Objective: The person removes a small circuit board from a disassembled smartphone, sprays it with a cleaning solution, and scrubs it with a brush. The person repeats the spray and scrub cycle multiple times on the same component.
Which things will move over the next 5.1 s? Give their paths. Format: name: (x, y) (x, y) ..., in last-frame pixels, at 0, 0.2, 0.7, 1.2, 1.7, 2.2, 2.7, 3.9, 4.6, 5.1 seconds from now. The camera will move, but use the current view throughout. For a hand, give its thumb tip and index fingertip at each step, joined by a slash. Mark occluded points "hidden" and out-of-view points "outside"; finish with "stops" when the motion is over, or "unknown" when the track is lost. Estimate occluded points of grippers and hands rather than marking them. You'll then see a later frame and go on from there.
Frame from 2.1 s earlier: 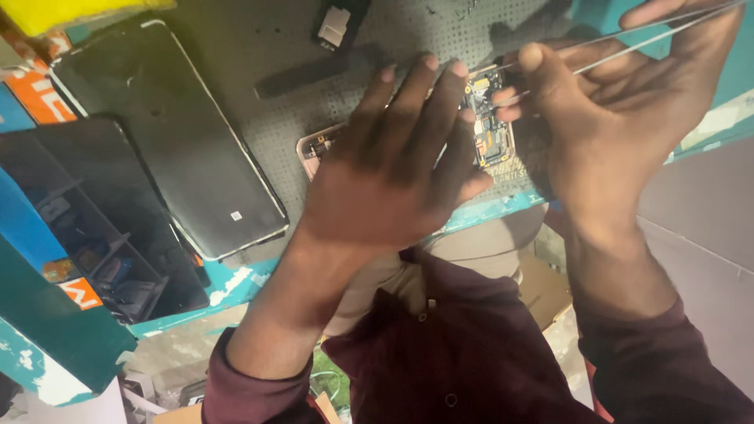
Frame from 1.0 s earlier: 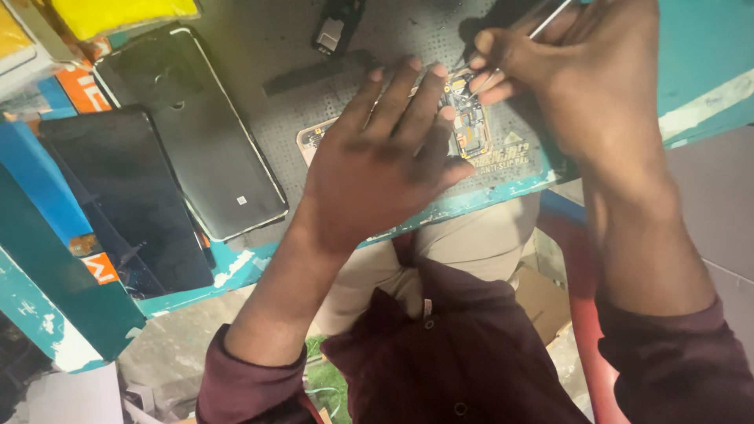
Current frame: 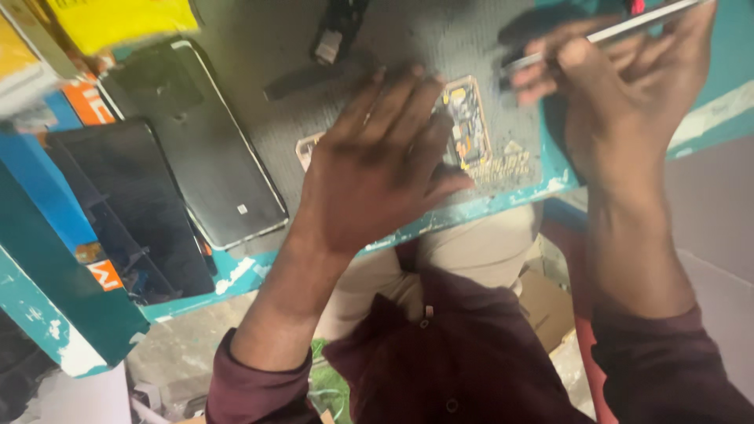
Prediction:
metal tweezers: (613, 32) (606, 45) (581, 89) (563, 122) (564, 183) (510, 196) (506, 186) (587, 115) (574, 135) (573, 172)
opened rose-gold smartphone frame: (395, 144) (387, 142) (385, 135) (378, 143) stops
left hand: (476, 188)/(438, 121) (473, 178)/(429, 126) (449, 137)/(427, 105) (427, 127)/(418, 113) (422, 125)/(413, 112) (421, 125)/(413, 115) (421, 124)/(413, 120) (422, 120)/(412, 124) (419, 123)/(412, 128) (416, 126)/(412, 126)
right hand: (577, 45)/outside (567, 55)/(609, 16) (537, 101)/(576, 69) (517, 130)/(560, 99) (515, 149)/(533, 159) (472, 155)/(478, 156) (467, 145)/(473, 144) (554, 123)/(547, 127) (528, 123)/(549, 102) (510, 122)/(507, 112)

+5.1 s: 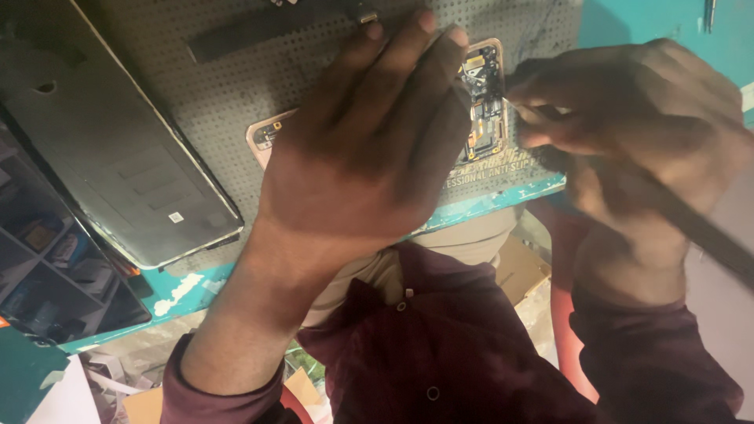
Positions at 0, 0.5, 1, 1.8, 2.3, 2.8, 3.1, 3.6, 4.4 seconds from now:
metal tweezers: (642, 188) (640, 123) (641, 110) (647, 111) (660, 115) (679, 100) (679, 103) (682, 103) (688, 140)
opened rose-gold smartphone frame: (379, 127) (377, 129) (380, 134) (388, 143) (384, 135) (393, 138) stops
left hand: (432, 110)/(425, 107) (436, 109)/(425, 106) (438, 110)/(426, 108) (438, 144)/(445, 110) (470, 182)/(482, 58) (464, 191)/(459, 95) (468, 191)/(455, 102) (475, 193)/(452, 109) (483, 192)/(449, 108)
right hand: (563, 111)/(553, 92) (554, 102)/(571, 97) (556, 107)/(579, 90) (600, 100)/(606, 93) (586, 103)/(609, 87) (623, 106)/(621, 76) (627, 110)/(623, 82) (608, 95)/(622, 83) (603, 116)/(691, 83)

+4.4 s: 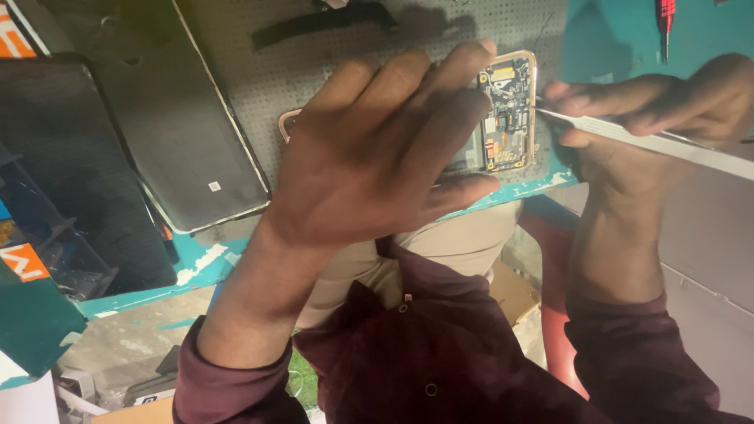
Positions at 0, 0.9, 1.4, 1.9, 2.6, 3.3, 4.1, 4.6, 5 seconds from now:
metal tweezers: (648, 140) (645, 121) (600, 66) (588, 20) (609, 26) stops
small circuit board: (508, 97) (508, 97) (508, 97) (508, 97) (520, 114) (517, 116) (527, 107) (538, 107) (610, 90)
left hand: (481, 180)/(453, 104) (494, 193)/(453, 113) (490, 190)/(460, 107) (480, 196)/(459, 111) (492, 173)/(460, 110) (484, 180)/(442, 126) (491, 196)/(454, 112) (476, 194)/(451, 116) (478, 191)/(448, 116)
right hand: (578, 127)/(647, 99) (604, 111)/(666, 70) (600, 101)/(623, 74) (552, 130)/(616, 55) (496, 148)/(531, 86) (502, 133)/(534, 88) (519, 126)/(520, 80) (544, 130)/(548, 86) (633, 104)/(644, 59)

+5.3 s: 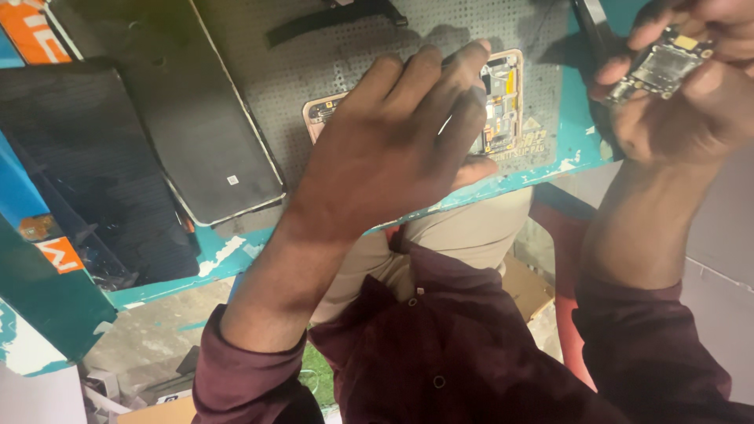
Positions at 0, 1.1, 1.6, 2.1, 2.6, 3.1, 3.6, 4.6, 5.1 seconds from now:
small circuit board: (663, 66) (670, 108) (620, 80) (528, 95) (511, 85) (507, 89) (524, 105) (526, 116) (520, 99)
left hand: (482, 170)/(455, 99) (501, 168)/(464, 94) (519, 129)/(493, 93) (501, 105)/(502, 83) (480, 90)/(484, 99) (484, 89)/(486, 95) (484, 106)/(499, 91) (468, 114)/(523, 76) (492, 120)/(482, 119)
right hand: (699, 70)/(702, 8) (710, 112)/(693, 58) (641, 105)/(652, 17) (493, 95)/(670, 33) (526, 96)/(550, 71) (520, 106)/(537, 84) (531, 122)/(550, 100) (551, 115)/(562, 119) (541, 121)/(558, 94)

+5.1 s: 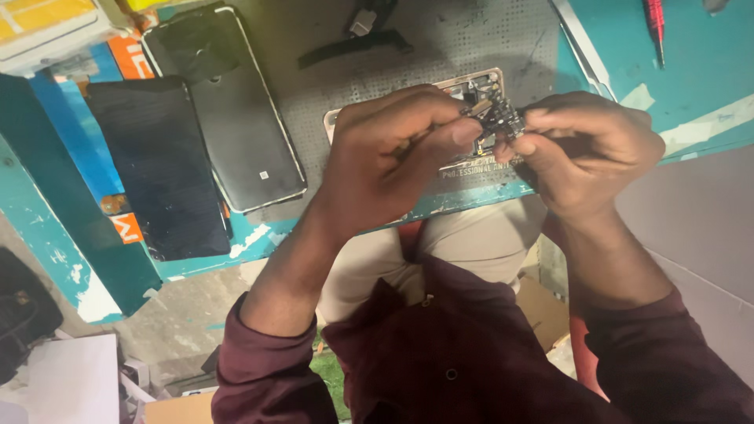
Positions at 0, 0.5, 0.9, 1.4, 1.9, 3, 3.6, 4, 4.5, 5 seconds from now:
small circuit board: (496, 115) (495, 119) (496, 122) (500, 123) (495, 131) (484, 121) (400, 169) (402, 150) (405, 127) (407, 104)
left hand: (470, 133)/(464, 132) (466, 131)/(464, 132) (468, 133)/(469, 131) (467, 128)/(467, 131) (468, 130)/(466, 135) (455, 133)/(449, 116) (427, 159)/(403, 157) (465, 174)/(448, 194) (507, 126)/(478, 145) (396, 119)/(381, 120)
right hand: (522, 136)/(538, 114) (501, 145)/(524, 123) (502, 144)/(522, 123) (505, 146)/(534, 114) (494, 152)/(531, 83) (511, 142)/(538, 86) unknown

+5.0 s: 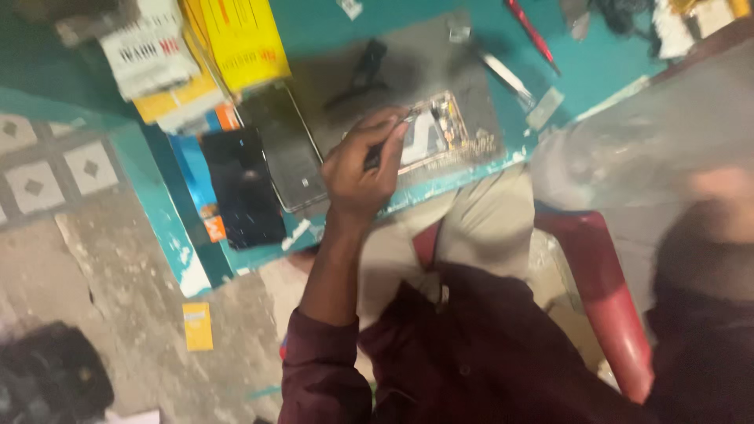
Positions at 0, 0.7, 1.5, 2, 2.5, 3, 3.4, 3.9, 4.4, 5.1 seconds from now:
small circuit board: (406, 119) (434, 137) (414, 144) (405, 144) (398, 142) (400, 148) (399, 154) (413, 147) (422, 149) (421, 153)
clear spray bottle: (648, 147) (556, 220) (633, 107) (649, 83) (697, 83) (685, 85) (669, 165) (496, 187) (460, 189) (455, 192)
left hand: (400, 130)/(390, 129) (426, 148)/(421, 142) (415, 159)/(409, 116) (400, 157)/(402, 122) (390, 154)/(395, 123) (399, 165)/(398, 124) (400, 170)/(398, 128) (409, 165)/(418, 131) (429, 172)/(423, 136) (432, 175)/(424, 141)
right hand: (579, 191)/(687, 114) (609, 214)/(567, 96) (617, 146)/outside (605, 124)/outside (616, 109)/outside (646, 95)/outside (704, 188)/outside (471, 219)/(497, 132) (440, 203)/(442, 137) (434, 203)/(436, 143)

